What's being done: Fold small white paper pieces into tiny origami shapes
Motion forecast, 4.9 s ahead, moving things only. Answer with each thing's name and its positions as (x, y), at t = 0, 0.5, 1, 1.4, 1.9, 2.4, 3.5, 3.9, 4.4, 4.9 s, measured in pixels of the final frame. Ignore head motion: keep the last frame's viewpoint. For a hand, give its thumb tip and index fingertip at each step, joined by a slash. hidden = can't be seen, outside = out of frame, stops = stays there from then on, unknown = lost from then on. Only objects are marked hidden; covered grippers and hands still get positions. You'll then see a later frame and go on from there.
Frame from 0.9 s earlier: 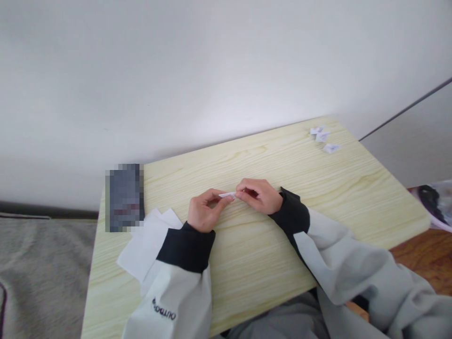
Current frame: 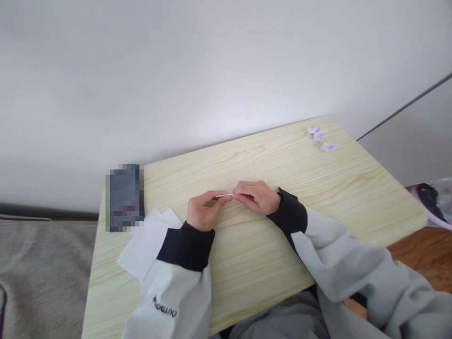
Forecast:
left hand: (231, 197)/(230, 196) (232, 197)/(233, 193) (228, 191)/(228, 191) (231, 193)/(229, 185) (232, 198)/(232, 188) (231, 196)/(229, 187) (230, 193)/(228, 188) (230, 193)/(229, 190) (235, 198)/(229, 195) (235, 200)/(232, 199)
right hand: (235, 198)/(236, 202) (236, 197)/(237, 200) (236, 195)/(236, 198) (230, 207)/(236, 203) (234, 202)/(235, 204) (234, 194)/(235, 194) (238, 194)/(232, 194) (234, 193)/(233, 192) (234, 192)/(233, 191) (232, 197)/(233, 197)

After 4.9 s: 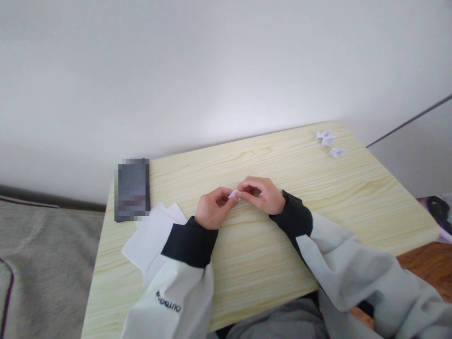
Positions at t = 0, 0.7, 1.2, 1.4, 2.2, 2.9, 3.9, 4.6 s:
left hand: (241, 198)/(238, 197) (240, 195)/(240, 196) (234, 188)/(233, 190) (239, 195)/(233, 192) (236, 191)/(236, 189) (234, 189)/(232, 185) (233, 188)/(231, 188) (235, 192)/(236, 189)

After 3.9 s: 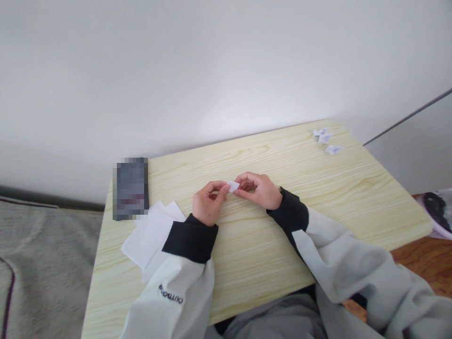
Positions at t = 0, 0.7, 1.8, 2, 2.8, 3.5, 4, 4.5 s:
left hand: (230, 186)/(228, 186) (232, 190)/(234, 187) (228, 192)/(230, 181) (232, 192)/(234, 187) (230, 191)/(226, 188) (232, 191)/(226, 185) (236, 194)/(235, 186) (232, 191)/(233, 188)
right hand: (234, 194)/(235, 187) (234, 190)/(234, 190) (241, 182)/(240, 183) (240, 184)/(238, 184) (237, 193)/(235, 185) (235, 191)/(238, 189) (238, 184)/(240, 182) (239, 191)/(233, 189)

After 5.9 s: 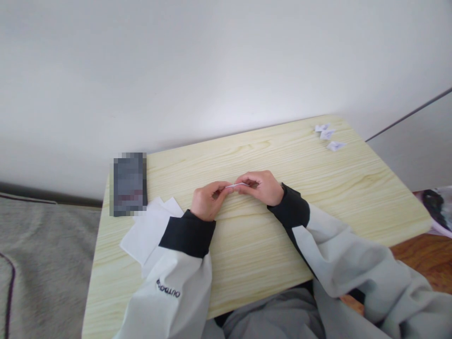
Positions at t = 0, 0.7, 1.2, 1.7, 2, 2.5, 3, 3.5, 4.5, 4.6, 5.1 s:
left hand: (232, 189)/(232, 187) (230, 186)/(227, 186) (233, 189)/(233, 182) (231, 188)/(233, 186) (229, 186)/(229, 184) (225, 184)/(227, 180) (228, 185)/(227, 182) (225, 183)/(227, 179) (225, 187)/(229, 186) (225, 187)/(230, 186) (229, 187)/(229, 187)
right hand: (235, 190)/(235, 188) (237, 184)/(235, 182) (238, 183)/(237, 181) (237, 188)/(234, 188) (236, 185)/(234, 186) (239, 180)/(232, 177) (235, 184)/(233, 179) (239, 178)/(233, 177) (238, 185)/(233, 186) stops

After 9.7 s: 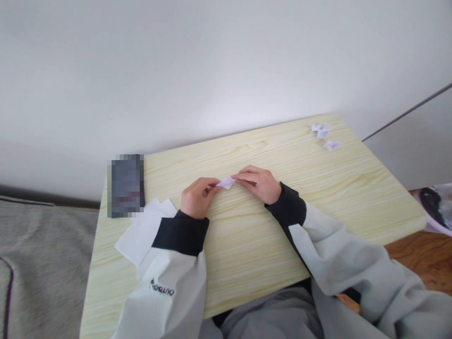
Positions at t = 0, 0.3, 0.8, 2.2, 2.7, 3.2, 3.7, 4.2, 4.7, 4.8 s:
small white folded paper boat: (227, 183) (228, 186) (227, 186) (226, 185) (229, 180) (264, 172) (257, 176) (336, 157) stops
left hand: (220, 187)/(219, 183) (223, 188)/(222, 185) (223, 188)/(221, 184) (221, 186)/(219, 186) (223, 184)/(221, 182) (245, 190)/(245, 175) (250, 189)/(251, 177) (247, 188)/(247, 176) stops
right hand: (237, 181)/(230, 180) (234, 184)/(233, 182) (234, 184)/(231, 185) (232, 183)/(230, 183) (238, 176)/(235, 177) (273, 167)/(270, 167) (266, 173)/(263, 173) (349, 155)/(344, 153) (349, 154)/(348, 150) (347, 155)/(349, 148)

